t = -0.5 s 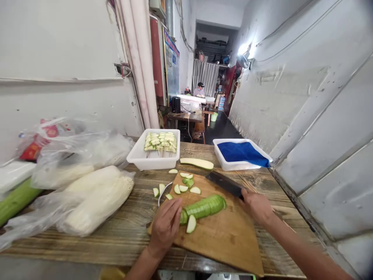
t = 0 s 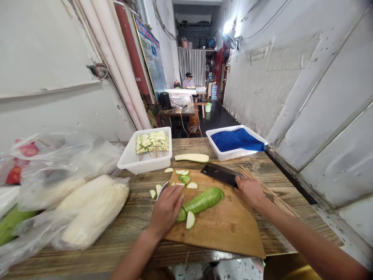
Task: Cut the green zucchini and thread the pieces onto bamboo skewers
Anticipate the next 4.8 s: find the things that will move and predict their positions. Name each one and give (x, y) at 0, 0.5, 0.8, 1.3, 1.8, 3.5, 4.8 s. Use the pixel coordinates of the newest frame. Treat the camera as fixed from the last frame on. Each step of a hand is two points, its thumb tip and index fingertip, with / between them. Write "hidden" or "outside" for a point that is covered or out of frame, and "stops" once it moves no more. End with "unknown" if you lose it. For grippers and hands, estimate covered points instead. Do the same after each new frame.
cleaver with dark blade and wooden handle: (227, 177) (233, 178) (233, 179) (231, 177) (233, 172) (271, 174) (268, 179)
left hand: (181, 198)/(185, 187) (215, 195)/(222, 183) (211, 214)/(222, 206) (211, 215)/(222, 206) (190, 226)/(195, 206) unknown
right hand: (236, 186)/(238, 183) (239, 186)/(238, 185) (240, 186)/(237, 186) (236, 187)/(237, 182) (246, 183)/(245, 181) (277, 184)/(279, 184) unknown

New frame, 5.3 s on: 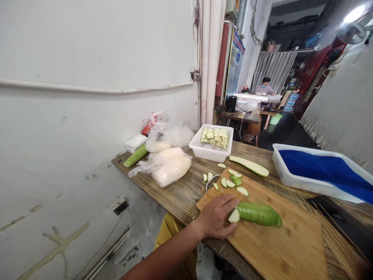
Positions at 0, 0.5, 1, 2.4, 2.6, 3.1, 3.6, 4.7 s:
bamboo skewer: hidden hidden (301, 276) (289, 266) (277, 252) (279, 252) (279, 251) (289, 260)
half-moon zucchini slice: hidden hidden hidden (278, 208) (262, 200) (261, 202) (264, 205) (283, 233)
left hand: (234, 227)/(240, 201) (230, 218)/(231, 201) (231, 218)/(239, 208) (276, 214)/(277, 200) (261, 203)/(261, 195) (258, 197)/(260, 198) (261, 198)/(263, 200) (280, 222)/(280, 221)

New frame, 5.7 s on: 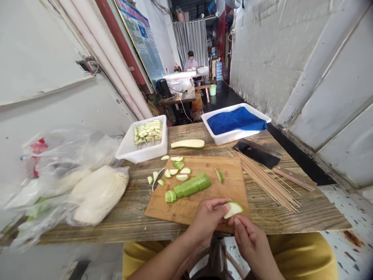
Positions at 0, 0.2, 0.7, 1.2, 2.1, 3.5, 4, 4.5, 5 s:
bamboo skewer: (235, 217) (235, 215) (238, 214) (221, 216) (210, 208) (211, 209) (209, 208) stops
half-moon zucchini slice: (233, 209) (234, 207) (237, 206) (221, 216) (217, 219) (218, 223) (216, 221) (210, 218) (210, 219)
half-moon zucchini slice: hidden hidden hidden (196, 168) (192, 173) (194, 177) (196, 179) (198, 177) (200, 178)
left hand: (233, 205)/(232, 201) (228, 196)/(229, 195) (217, 185)/(215, 169) (192, 170)/(195, 166) (189, 167)/(192, 165) (192, 170)/(195, 168) (195, 172)/(197, 172) (194, 168)/(198, 169) (197, 171)/(201, 173)
right hand: (234, 220)/(229, 228) (236, 217)/(232, 224) (239, 216)/(234, 221) (226, 225)/(221, 237) (219, 228)/(217, 240) (221, 232)/(217, 245) (219, 233)/(216, 243) (212, 226)/(208, 237) (211, 228)/(206, 237)

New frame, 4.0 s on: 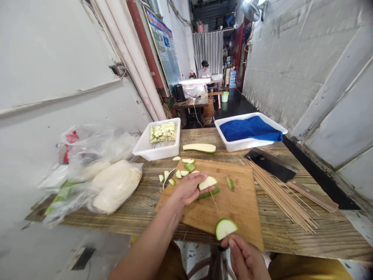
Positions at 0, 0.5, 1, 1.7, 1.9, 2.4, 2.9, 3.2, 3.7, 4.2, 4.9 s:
bamboo skewer: (219, 214) (217, 213) (217, 213) (219, 214) (221, 212) (231, 209) (248, 201) (247, 202) (235, 210) (225, 215) (225, 216)
half-moon zucchini slice: (226, 229) (220, 224) (220, 225) (222, 225) (223, 221) (230, 214) (249, 207) (248, 208) (238, 216) (228, 224) (229, 225)
half-moon zucchini slice: (207, 183) (209, 181) (212, 182) (215, 183) (218, 187) (231, 200) (247, 193) (246, 194) (232, 202) (222, 208) (224, 210)
left hand: (207, 175)/(209, 176) (206, 172)/(210, 174) (210, 175)/(213, 177) (212, 176)/(215, 178) (215, 179)/(218, 181) (230, 191)/(233, 193) (222, 189)/(217, 172) (221, 192)/(223, 176) (212, 179)/(212, 165) (204, 170)/(207, 170) (209, 176)/(211, 175)
right hand: (228, 241)/(224, 251) (223, 233)/(217, 243) (221, 234)/(214, 244) (222, 235)/(216, 244) (224, 232)/(216, 240) (230, 225)/(224, 232) (250, 219)/(243, 220) (249, 219)/(242, 220) (241, 228)/(235, 234) (231, 233)/(226, 244) (232, 235)/(227, 246)

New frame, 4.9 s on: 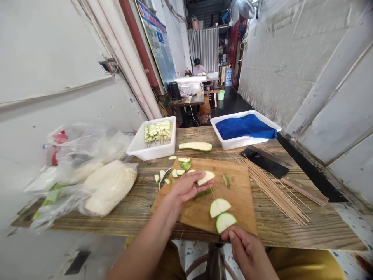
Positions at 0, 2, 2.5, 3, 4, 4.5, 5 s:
bamboo skewer: (221, 213) hidden (225, 211) (235, 200) (250, 198) (245, 199) (235, 197)
half-moon zucchini slice: (226, 222) hidden (228, 225) (238, 212) (252, 210) (248, 210) (238, 209)
half-moon zucchini slice: (220, 208) hidden (224, 209) (235, 198) (250, 196) (245, 197) (236, 196)
half-moon zucchini slice: (206, 178) (216, 188) (221, 195) (230, 186) (247, 184) (241, 185) (233, 185)
left hand: (205, 174)/(207, 174) (219, 186)/(221, 184) (219, 185)/(224, 186) (213, 186)/(209, 171) (189, 173)/(189, 173) (194, 176)/(192, 177) unknown

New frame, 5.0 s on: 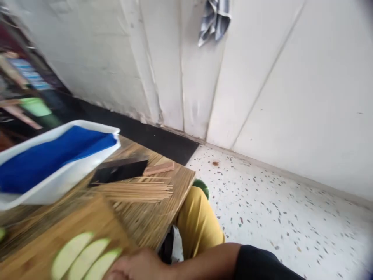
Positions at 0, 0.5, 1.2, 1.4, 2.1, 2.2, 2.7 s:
bamboo skewer: (89, 261) outside outside outside outside stops
half-moon zucchini slice: (104, 265) outside outside outside outside outside outside
half-moon zucchini slice: (89, 259) outside outside outside outside outside outside
half-moon zucchini slice: (71, 254) outside outside outside outside outside outside

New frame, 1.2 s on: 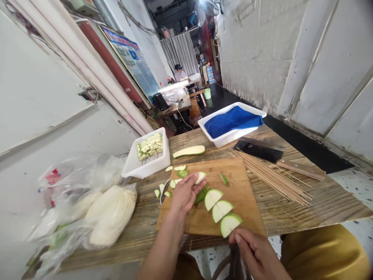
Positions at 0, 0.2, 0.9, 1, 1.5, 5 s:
half-moon zucchini slice: (200, 177) (201, 178) (204, 180) (205, 180) (209, 184) hidden
left hand: (197, 174)/(199, 174) (198, 175)/(200, 174) (201, 178)/(202, 175) (202, 178)/(204, 176) (206, 181)/(207, 180) (138, 229)/(137, 222)
right hand: (237, 236)/(233, 249) (238, 236)/(233, 247) (238, 236)/(234, 248) (238, 235)/(233, 248) (237, 237)/(234, 251) (142, 144)/(149, 142)

